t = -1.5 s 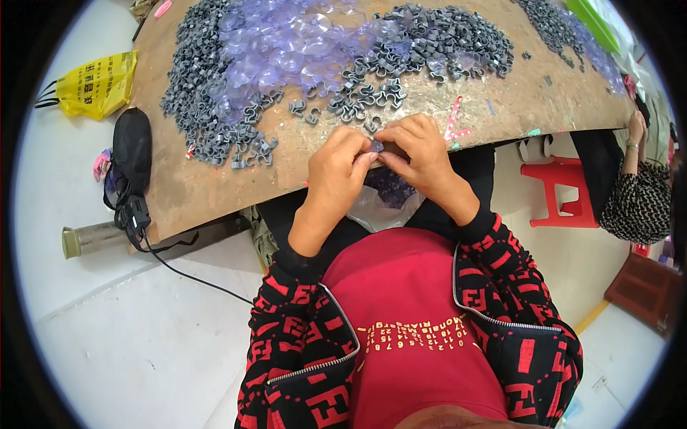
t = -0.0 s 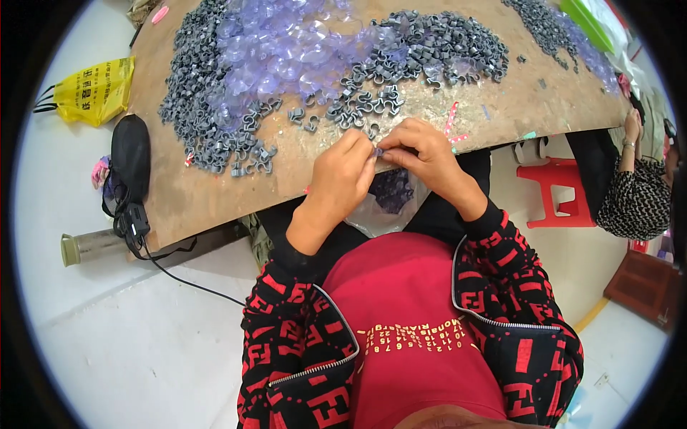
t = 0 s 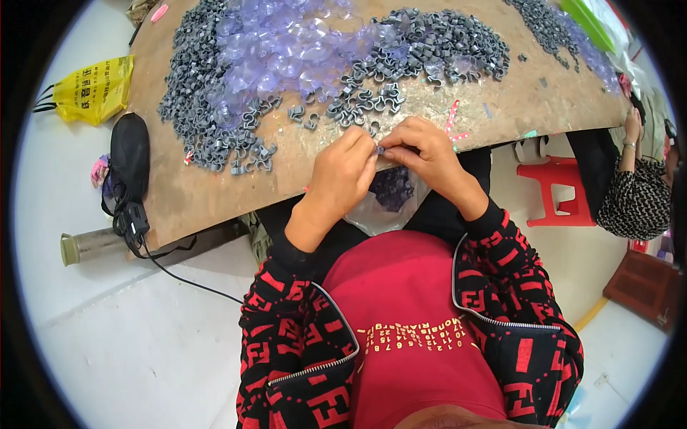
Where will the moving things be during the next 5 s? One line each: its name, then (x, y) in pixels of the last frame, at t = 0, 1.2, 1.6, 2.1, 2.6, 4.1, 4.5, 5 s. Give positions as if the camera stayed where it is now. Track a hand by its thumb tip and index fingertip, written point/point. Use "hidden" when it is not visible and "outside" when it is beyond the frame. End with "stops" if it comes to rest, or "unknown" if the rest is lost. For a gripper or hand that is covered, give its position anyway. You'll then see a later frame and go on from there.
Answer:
purple suction cup with gray clip: (379, 150) (382, 142) (394, 151) hidden hidden hidden hidden hidden
gray plastic clip: (374, 128) (374, 128) (374, 128) (374, 128) hidden (392, 120) (388, 125) (383, 124)
left hand: (371, 155)/(369, 150) (372, 156)/(367, 147) (385, 165)/(378, 162) (397, 206)/(390, 192) (312, 83)/(315, 72) (349, 125)/(356, 124) (348, 127)/(357, 130) (356, 129)/(357, 120)
right hand: (389, 154)/(387, 144) (406, 137)/(399, 122) (415, 138)/(405, 130) (393, 123)/(386, 111) (378, 137)/(377, 126) (401, 121)/(392, 106) (396, 135)/(390, 114) (392, 133)/(387, 114)

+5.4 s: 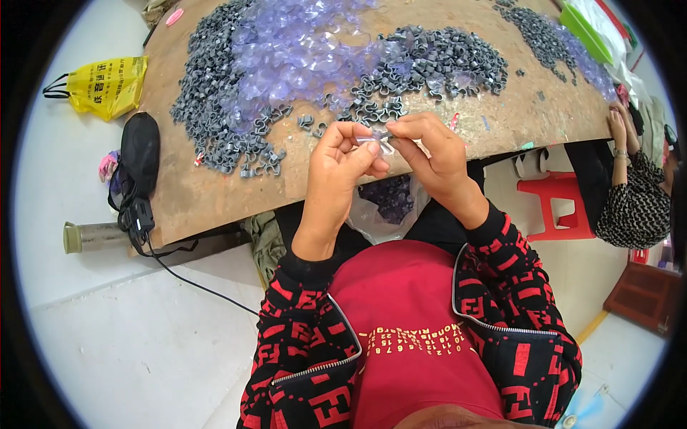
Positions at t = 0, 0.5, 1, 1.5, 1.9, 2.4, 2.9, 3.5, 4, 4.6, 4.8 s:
translucent purple suction cup: (377, 139) (386, 155) (380, 145) (383, 149) (391, 141) (385, 143) (388, 147) (393, 154) (392, 154) (383, 152) (379, 147)
gray plastic clip: (388, 133) (386, 143) (384, 143) hidden hidden hidden hidden (402, 145) (404, 152) (380, 161) (376, 161)
left hand: (374, 144)/(369, 133) (375, 148)/(377, 141) (373, 152)/(374, 136) (384, 154)/(385, 139) (373, 159)/(387, 148) (373, 158)/(381, 145) (382, 155)/(386, 135) (383, 153)/(384, 140) (395, 165)/(393, 142) (376, 149)/(373, 143) (376, 148)/(371, 143)
right hand: (397, 139)/(392, 126) (405, 149)/(400, 141) (392, 148)/(387, 135) (390, 151)/(392, 142) (400, 142)/(392, 127) (397, 151)/(390, 138) (399, 158)/(393, 134) (405, 153)/(405, 141) (414, 145)/(405, 156) (398, 147)/(390, 138) (395, 145)/(389, 137)

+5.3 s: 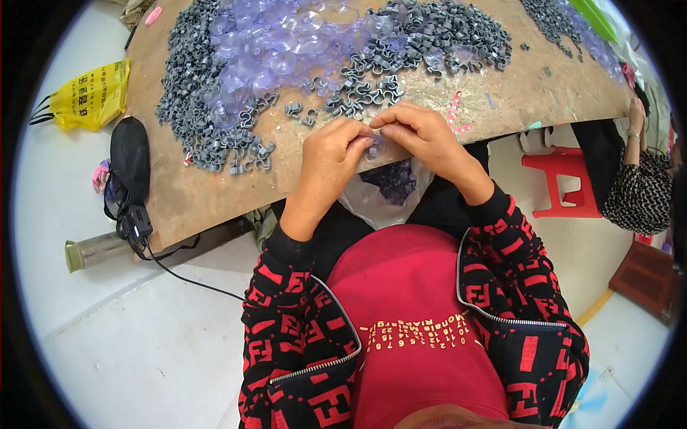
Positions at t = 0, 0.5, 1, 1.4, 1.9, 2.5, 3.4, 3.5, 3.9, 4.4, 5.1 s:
translucent purple suction cup: (375, 138) (375, 140) (372, 137) (366, 122) (369, 147) (370, 128) (371, 129) (373, 128) (371, 130) (375, 130) (367, 128)
gray plastic clip: (372, 151) (370, 151) (369, 151) (371, 131) (388, 132) (391, 134) (377, 131) (377, 130) hidden hidden hidden
left hand: (367, 139)/(364, 132) (370, 138)/(364, 131) (370, 139)/(369, 128) (357, 136)/(357, 129) (362, 144)/(363, 123) (372, 144)/(372, 144) (366, 137)/(365, 129) (368, 137)/(366, 132) (369, 138)/(362, 138) (368, 136)/(365, 131) (365, 135)/(357, 136)
right hand: (384, 130)/(381, 125) (386, 138)/(384, 131) (381, 142)/(384, 130) (382, 132)/(380, 119) (399, 141)/(392, 126) (394, 143)/(396, 128) (385, 137)/(383, 123) (383, 136)/(381, 125) (379, 134)/(378, 122) (379, 133)/(378, 121) (384, 137)/(380, 127)

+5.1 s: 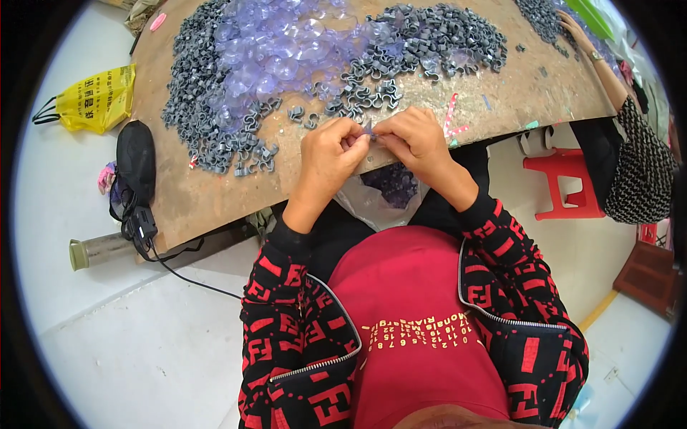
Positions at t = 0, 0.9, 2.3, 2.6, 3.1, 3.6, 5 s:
translucent purple suction cup: (367, 131) (385, 144) hidden hidden hidden (360, 133) (380, 156)
left hand: (365, 138)/(358, 139) (382, 148)/(382, 148) (370, 146)/(371, 141) (368, 147)/(371, 144) (368, 142)/(379, 137) (360, 145)/(355, 141) (378, 164)/(368, 151)
right hand: (384, 139)/(380, 129) (402, 146)/(404, 136) (379, 133)/(377, 130) (380, 131)/(382, 126) (379, 131)/(383, 124) (369, 130)/(369, 130) (401, 165)/(397, 145)

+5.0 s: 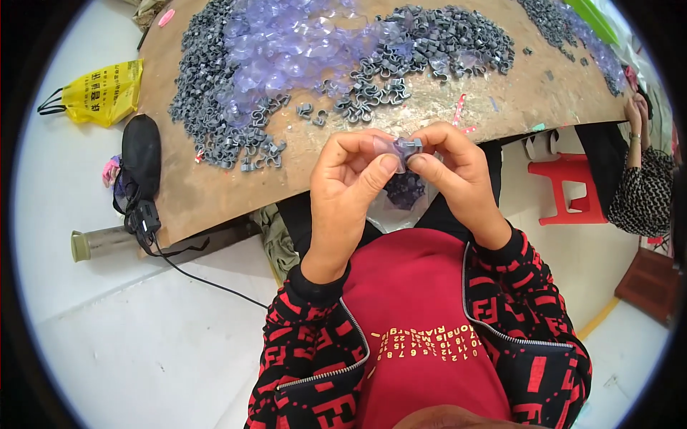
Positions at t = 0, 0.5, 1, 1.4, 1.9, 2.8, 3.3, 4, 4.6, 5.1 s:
translucent purple suction cup: (391, 152) (402, 151) (398, 145) (395, 139) (394, 141) (391, 146) (397, 147) (379, 131) (387, 127) (383, 141)
gray plastic clip: (412, 147) (421, 139) (413, 137) (412, 140) (406, 149) hidden hidden (391, 138) stops
left hand: (388, 160)/(379, 147) (408, 166)/(396, 131) (398, 150)/(390, 122) (399, 152)/(391, 123) (392, 146)/(393, 131) (379, 149)/(384, 132) (384, 148)/(396, 135) (380, 135)/(371, 122) (387, 131)/(383, 120) (372, 145)/(381, 130)
right hand: (412, 162)/(407, 142) (429, 148)/(425, 130) (420, 146)/(415, 124) (416, 150)/(415, 133) (412, 154)/(415, 139) (398, 149)/(399, 138) (406, 140)/(404, 135) (396, 148)/(397, 133) (402, 141)/(397, 127) (400, 133)/(395, 124)

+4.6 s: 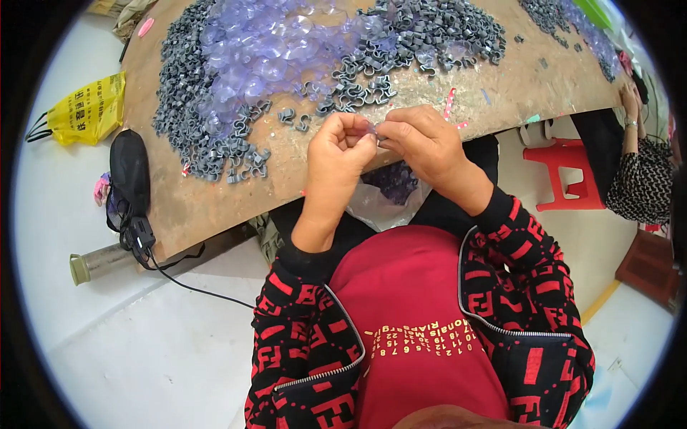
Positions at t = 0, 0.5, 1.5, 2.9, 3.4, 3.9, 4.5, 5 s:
translucent purple suction cup: (371, 131) (367, 146) (368, 145) (378, 146) (374, 143) (374, 144) (374, 147) (372, 125)
left hand: (371, 135)/(367, 123) (356, 151)/(364, 136) (359, 151)/(362, 142) (372, 147)/(377, 139) (368, 147)/(373, 137) (370, 147)/(375, 134) (373, 150)/(373, 127) (379, 141)/(371, 103)
right hand: (387, 144)/(381, 132) (385, 136)/(380, 126) (375, 147)/(376, 139) (385, 141)/(388, 136) (385, 141)/(389, 134) (386, 138)/(388, 131) (387, 140)/(386, 125) (396, 140)/(392, 120)

